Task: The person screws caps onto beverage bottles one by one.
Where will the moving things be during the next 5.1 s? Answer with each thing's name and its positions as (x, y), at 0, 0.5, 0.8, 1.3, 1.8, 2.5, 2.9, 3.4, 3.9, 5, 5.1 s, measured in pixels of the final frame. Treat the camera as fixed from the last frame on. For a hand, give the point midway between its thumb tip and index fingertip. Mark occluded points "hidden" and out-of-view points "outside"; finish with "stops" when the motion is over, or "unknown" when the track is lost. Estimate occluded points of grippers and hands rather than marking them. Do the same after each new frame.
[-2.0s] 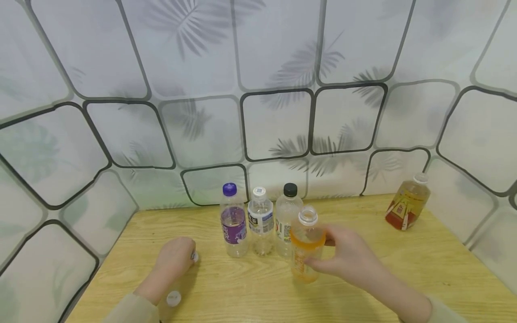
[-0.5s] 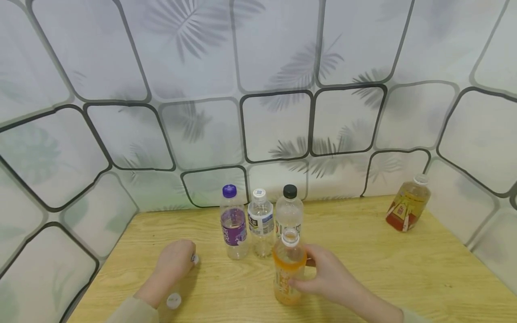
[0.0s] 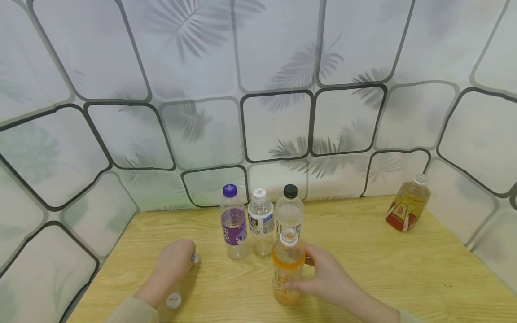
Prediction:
white bottle cap with green print: (195, 258) (195, 258) (195, 257) (196, 253) (214, 243) (243, 234) (263, 230) (273, 226) (283, 226) (288, 229) (288, 229)
left hand: (189, 261) (189, 261) (190, 260) (195, 258) (215, 248) (244, 239) (263, 233) (274, 228) (284, 228) (291, 227) (290, 228)

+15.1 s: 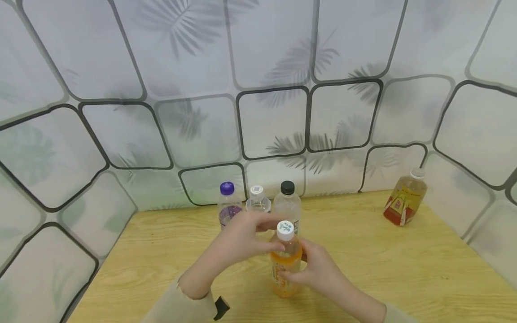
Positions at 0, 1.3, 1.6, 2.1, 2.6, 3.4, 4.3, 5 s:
orange-labeled plastic bottle: (285, 263) (285, 263) (285, 263) (286, 263) (293, 264) (312, 263) (326, 242) (323, 225)
white bottle cap with green print: (285, 230) (285, 230) (285, 230) (286, 230) (295, 233) (318, 233) (333, 208) (329, 192)
left hand: (287, 235) (279, 260) (280, 261) (280, 263) (286, 265) (306, 263) (312, 242) (310, 238)
right hand: (278, 257) (280, 263) (280, 263) (280, 262) (287, 265) (306, 265) (321, 243) (318, 225)

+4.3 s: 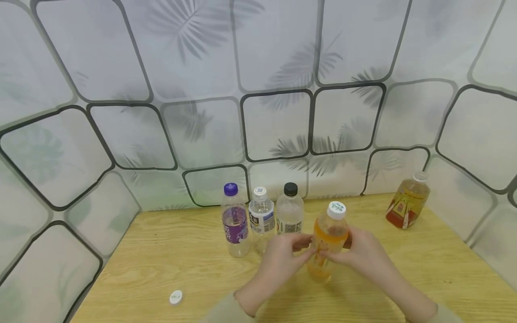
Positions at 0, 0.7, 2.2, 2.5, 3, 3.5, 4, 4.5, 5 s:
orange-labeled plastic bottle: (328, 243) (325, 227) (318, 220) stops
white bottle cap with green print: (336, 210) (331, 194) (321, 189) stops
left hand: (315, 244) (313, 239) (317, 247) (317, 247) (316, 245) (315, 251) (308, 261) (287, 282) (262, 289)
right hand: (323, 244) (321, 227) (314, 220) (313, 218) (312, 218) (312, 219) (313, 224) (322, 234) (332, 242)

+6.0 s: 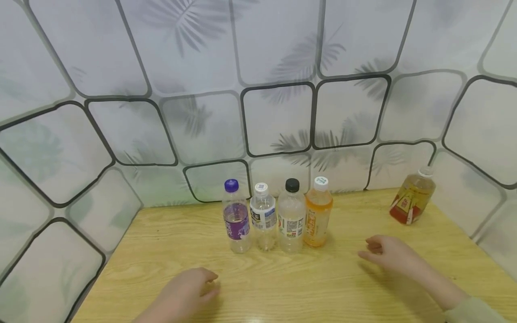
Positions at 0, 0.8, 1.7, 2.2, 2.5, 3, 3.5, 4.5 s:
left hand: (219, 285) (197, 278) (188, 285) (186, 290) (186, 290) (186, 293) stops
right hand: (362, 244) (393, 235) unknown

